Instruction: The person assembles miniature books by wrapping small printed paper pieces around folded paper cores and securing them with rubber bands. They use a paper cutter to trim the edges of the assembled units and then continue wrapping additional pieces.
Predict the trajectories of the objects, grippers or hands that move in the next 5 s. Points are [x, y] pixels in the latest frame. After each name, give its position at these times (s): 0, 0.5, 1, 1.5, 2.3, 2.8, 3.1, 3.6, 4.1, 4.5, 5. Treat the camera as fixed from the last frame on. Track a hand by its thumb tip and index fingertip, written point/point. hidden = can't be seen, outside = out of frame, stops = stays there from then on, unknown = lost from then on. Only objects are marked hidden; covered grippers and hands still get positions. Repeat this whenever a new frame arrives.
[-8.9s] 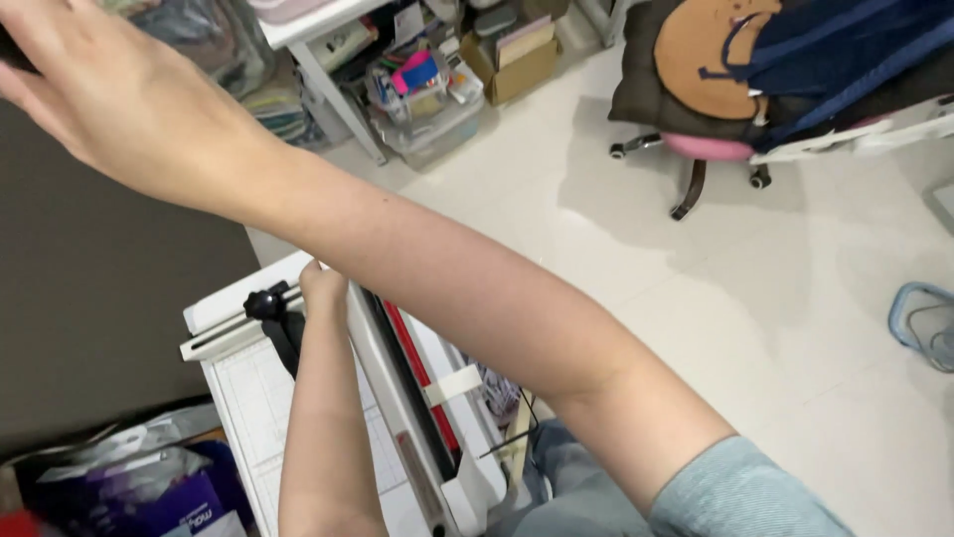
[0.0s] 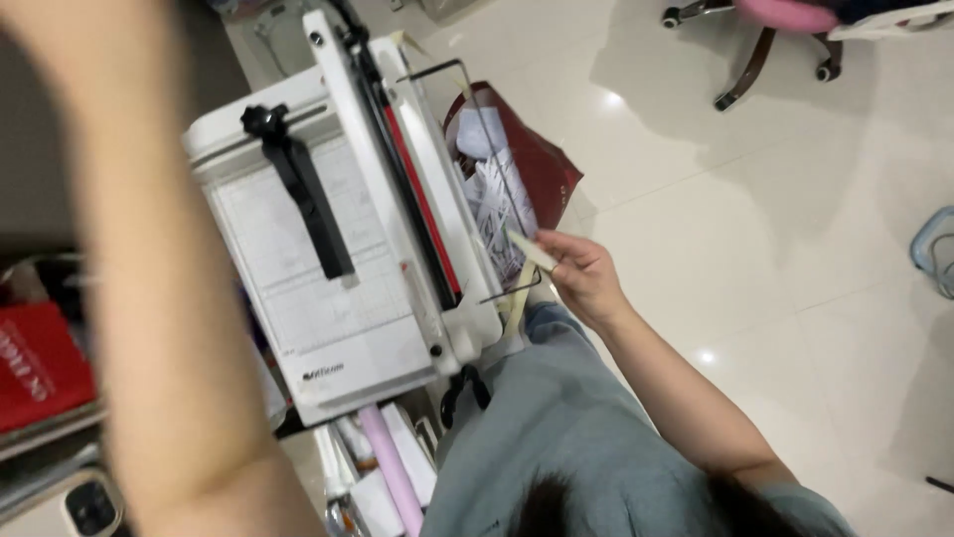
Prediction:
cream paper strip stack: [532, 251] [458, 280] [392, 310] [404, 313] [625, 358] outside outside outside outside outside outside
green and white miniature book: hidden hidden hidden hidden [721, 398] outside outside outside outside outside hidden
right hand: [551, 269]/[539, 232] [464, 301]/[462, 254] [433, 247]/[425, 225] [424, 240]/[425, 219] [717, 416]/[731, 391] outside outside outside outside outside outside

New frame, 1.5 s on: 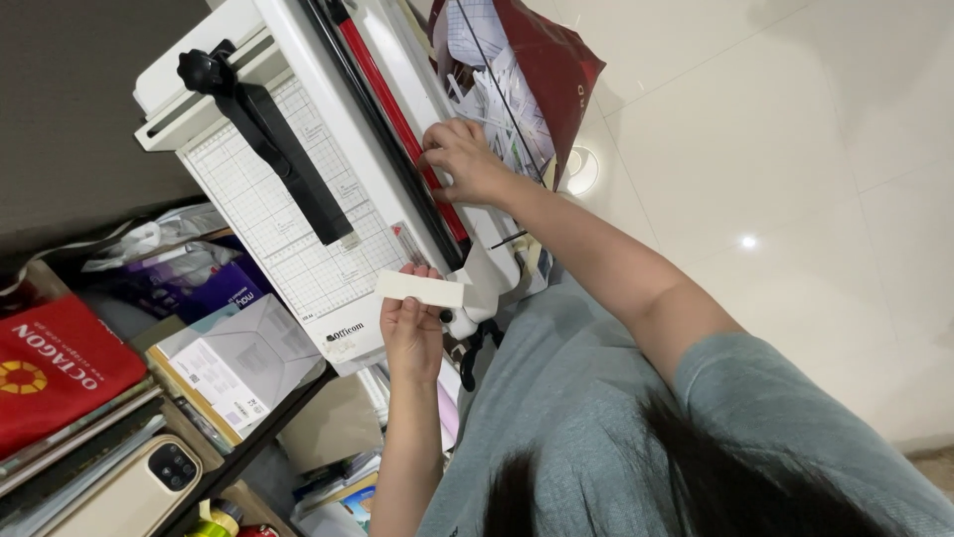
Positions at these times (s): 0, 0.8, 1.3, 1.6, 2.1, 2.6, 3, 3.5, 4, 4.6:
cream paper strip stack: [420, 289] [675, 308] outside outside outside outside outside outside outside outside
green and white miniature book: hidden [786, 358] outside outside outside outside outside hidden hidden hidden
left hand: [414, 297]/[407, 269] [673, 314]/[687, 289] outside outside outside outside outside outside outside outside
right hand: [432, 195]/[429, 171] [792, 384]/[812, 357] outside outside outside outside outside outside outside outside

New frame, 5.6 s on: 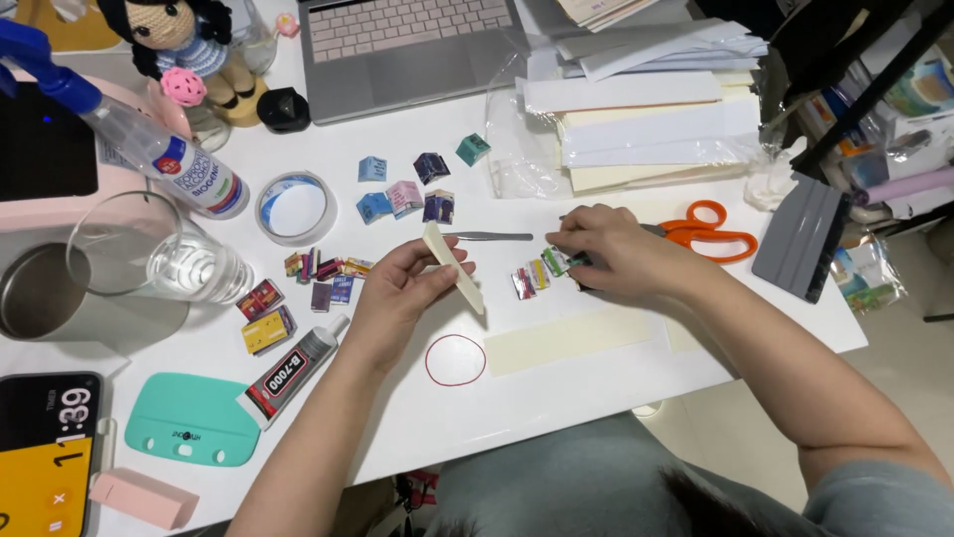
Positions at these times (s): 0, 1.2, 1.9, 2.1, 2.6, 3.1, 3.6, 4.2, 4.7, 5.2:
cream paper strip stack: [455, 270] [469, 272] [473, 283] [484, 285] [475, 266] [467, 264] [465, 260] [474, 255] [463, 283] [470, 271]
green and white miniature book: [555, 261] [544, 232] stops
left hand: [457, 274]/[453, 244] [466, 275]/[469, 247] [491, 311]/[474, 267] [496, 317]/[476, 250] [454, 273]/[454, 258] [441, 273]/[450, 268] [442, 272]/[441, 260] [452, 276]/[448, 247] [482, 312]/[472, 260] [487, 302]/[471, 261]
right hand: [572, 272]/[551, 241] [559, 289]/[546, 232] [480, 315]/[489, 290] [497, 306]/[498, 285] [495, 278]/[497, 259] [521, 264]/[492, 254] [509, 265]/[498, 262] [501, 257]/[489, 244] [479, 292]/[467, 258] [471, 313]/[459, 235]

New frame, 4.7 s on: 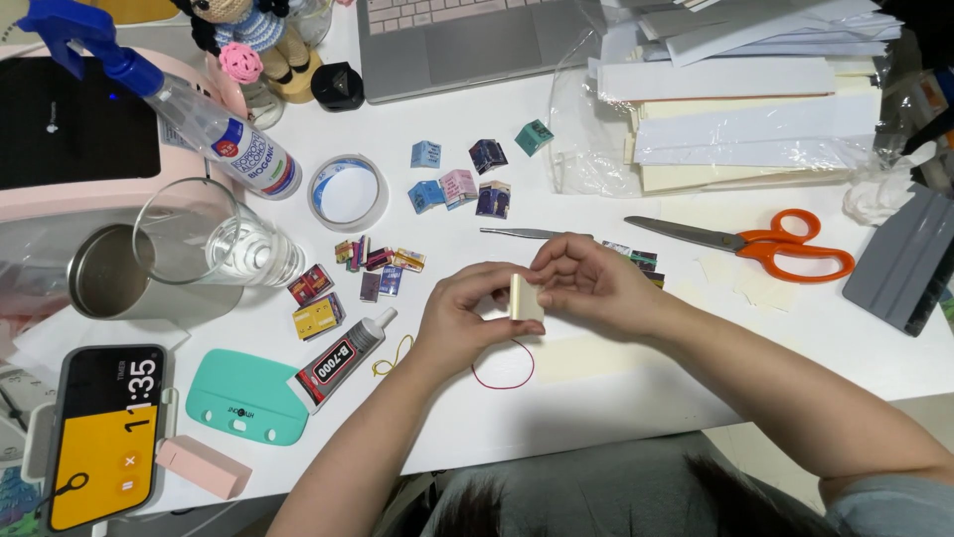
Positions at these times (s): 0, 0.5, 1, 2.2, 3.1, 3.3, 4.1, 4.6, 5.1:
cream paper strip stack: [525, 298] [533, 287] [544, 300] [571, 296] [657, 224] [668, 221] [636, 230] [613, 239] [594, 259]
dark blue printed mini book cover: [487, 154] [487, 154] [487, 154] [487, 154] [486, 145] [486, 145] [557, 216] [578, 233] [551, 249]
left hand: [543, 333]/[537, 276] [546, 317]/[533, 272] [556, 324]/[541, 279] [572, 339]/[550, 265] [488, 168]/[485, 130] [481, 158]/[489, 131] [544, 240]/[547, 194] [559, 274]/[562, 247] [553, 256]/[528, 238]
right hand: [540, 307]/[530, 269] [534, 335]/[527, 252] [530, 327]/[531, 276] [556, 322]/[553, 270] [644, 240]/[658, 192] [655, 233]/[670, 189] [636, 237]/[643, 200] [611, 251]/[612, 216] [592, 274]/[593, 235]

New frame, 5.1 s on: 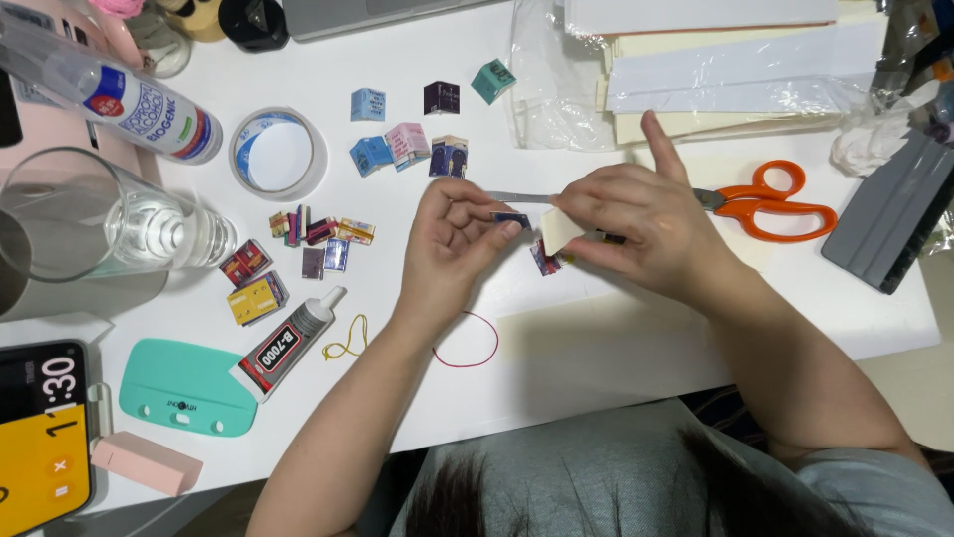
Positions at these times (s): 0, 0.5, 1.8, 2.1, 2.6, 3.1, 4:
cream paper strip stack: [559, 230] [561, 224] [541, 224] [539, 222] [537, 222] [527, 217] [504, 224]
dark blue printed mini book cover: [510, 221] [484, 236] [547, 246] [541, 240] [539, 239] [526, 228] hidden
left hand: [512, 229]/[483, 209] [499, 231]/[502, 225] [536, 253]/[527, 215] [538, 251]/[525, 212] [538, 252]/[526, 220] [534, 245]/[518, 214] [505, 229]/[504, 217]
right hand: [557, 246]/[558, 203] [560, 232]/[562, 196] [567, 202]/[557, 205] [574, 202]/[558, 206] [570, 209]/[557, 209] [546, 219]/[543, 208] [520, 242]/[517, 204]

